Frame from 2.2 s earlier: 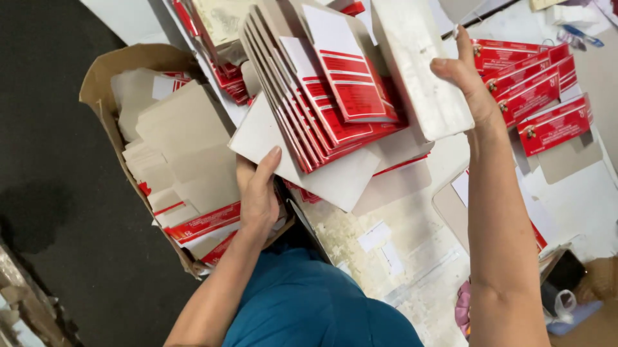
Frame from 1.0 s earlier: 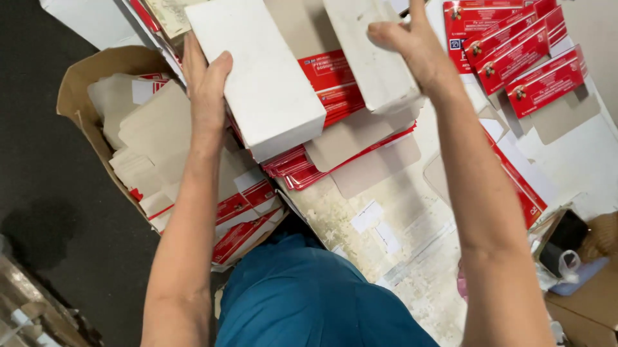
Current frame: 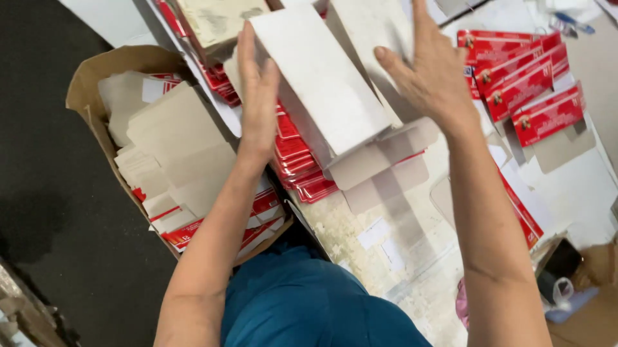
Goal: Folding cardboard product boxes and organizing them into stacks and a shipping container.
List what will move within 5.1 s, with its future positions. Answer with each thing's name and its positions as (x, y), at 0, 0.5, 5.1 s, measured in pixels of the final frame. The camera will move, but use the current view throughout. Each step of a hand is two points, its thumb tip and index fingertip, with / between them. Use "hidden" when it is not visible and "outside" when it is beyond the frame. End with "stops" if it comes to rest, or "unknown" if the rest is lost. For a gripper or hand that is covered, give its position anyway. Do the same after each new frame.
white rectangular block: (319, 85) (332, 114) (332, 114)
off-white scuffed rectangular block: (381, 53) (390, 69) (390, 69)
left hand: (272, 62)/(241, 23) (228, 88)/(202, 33) (207, 48)/(164, 18)
right hand: (377, 56)/outside (311, 11)/outside outside

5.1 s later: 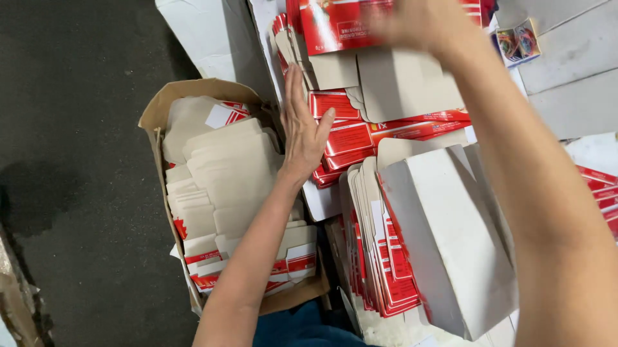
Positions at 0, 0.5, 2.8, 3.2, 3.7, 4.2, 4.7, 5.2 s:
bundle of flat red Pyristat cartons: (372, 39) (387, 59) hidden outside outside outside outside outside
left hand: (332, 111)/(299, 70) (312, 95)/(298, 56) (567, 275)/outside outside/(545, 345) outside outside/(447, 341) outside/(468, 311) (442, 327)/(430, 278)
right hand: (368, 49)/(385, 5) (357, 108)/(370, 12) unknown

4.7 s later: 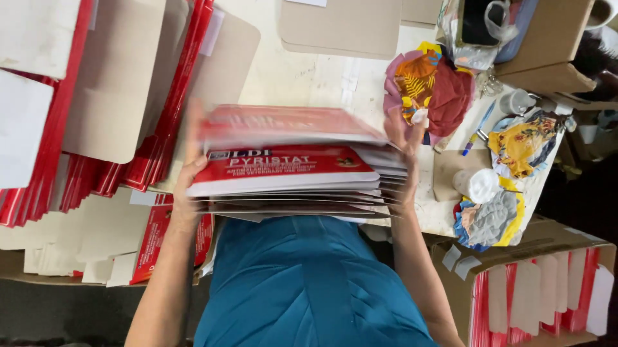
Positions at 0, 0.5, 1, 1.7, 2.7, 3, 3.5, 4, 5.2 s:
bundle of flat red Pyristat cartons: (295, 166) (299, 157) (307, 165) (316, 157) (315, 161) (315, 151) (328, 159) (324, 151) (323, 151)
left hand: (203, 163)/(224, 113) (208, 161)/(202, 122) (224, 181)/(232, 162) (238, 178)/(230, 132) (241, 181)/(246, 144) (220, 186)/(232, 166) (220, 178)/(242, 158) (219, 188)/(239, 162) (225, 178)/(235, 137)
right hand: (413, 154)/(407, 139) (407, 170)/(432, 143) (415, 180)/(430, 158) (415, 188)/(445, 161) (429, 196)/(433, 169) (428, 198)/(429, 174) (447, 200)/(433, 172) (446, 204)/(437, 177) (431, 201)/(443, 176)

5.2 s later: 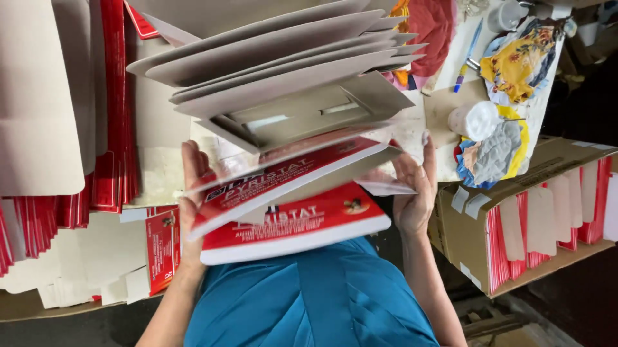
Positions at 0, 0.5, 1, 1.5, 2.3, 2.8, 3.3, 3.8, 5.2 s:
bundle of flat red Pyristat cartons: (290, 140) (291, 124) (279, 199) (245, 104) (278, 143) (325, 205) (316, 158) (493, 133) outside
left hand: (179, 201)/(187, 145) (132, 118)/(134, 64) (164, 201)/(220, 187) (169, 125)/(167, 113) (227, 145)/(127, 107) (267, 217)/(264, 197) (266, 178)/(268, 171) (457, 180)/(445, 145) outside
right hand: (421, 169)/(432, 136) (418, 62)/(443, 16) (402, 103)/(359, 93) (406, 40)/(375, 34) (425, 102)/(429, 71) (462, 191)/(444, 159) (519, 203)/(540, 198) (494, 203)/(502, 204) outside

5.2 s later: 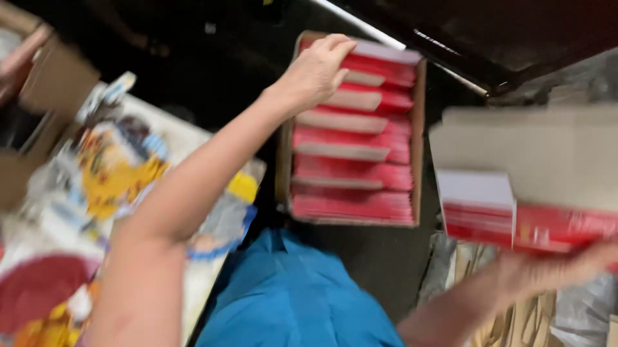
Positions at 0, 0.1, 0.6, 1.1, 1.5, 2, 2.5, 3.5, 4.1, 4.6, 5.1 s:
bundle of flat red Pyristat cartons: (529, 178) (538, 216) (540, 222) (519, 162) (377, 117) (373, 123) (374, 137) (383, 138) (394, 153) (389, 141) (369, 149)
left hand: (344, 72)/(353, 43) (355, 69)/(364, 50) (365, 106)/(371, 80) (382, 134)/(371, 121) (362, 143)/(366, 124) (363, 141)/(365, 124) (361, 120)/(362, 110) (362, 151)/(366, 141) (374, 169)/(376, 160) (372, 157)/(362, 163) (300, 179)/(302, 148)
right hand: (612, 253)/outside (613, 288)/outside (592, 271)/outside (515, 193)/(582, 184) (407, 136)/(423, 84) (380, 132)/(386, 94) (385, 152)/(390, 104) (375, 136)/(378, 108) (381, 137)/(370, 104) (405, 147)/(405, 119) (385, 156)/(382, 136)

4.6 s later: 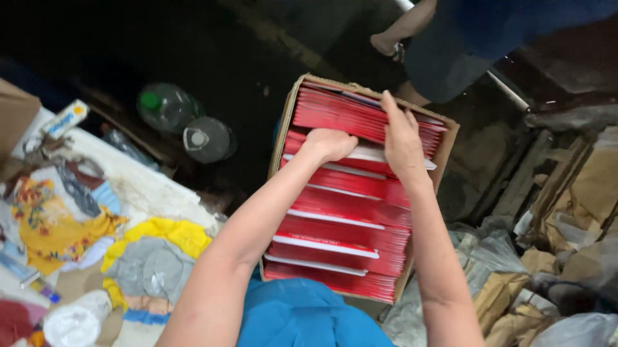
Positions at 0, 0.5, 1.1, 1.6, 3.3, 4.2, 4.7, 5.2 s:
bundle of flat red Pyristat cartons: (367, 120) outside stops
left hand: (353, 139)/(344, 146) (279, 183)/(275, 148) outside outside unknown
right hand: (384, 123)/(380, 94) (366, 140)/(359, 119) outside outside outside outside outside outside

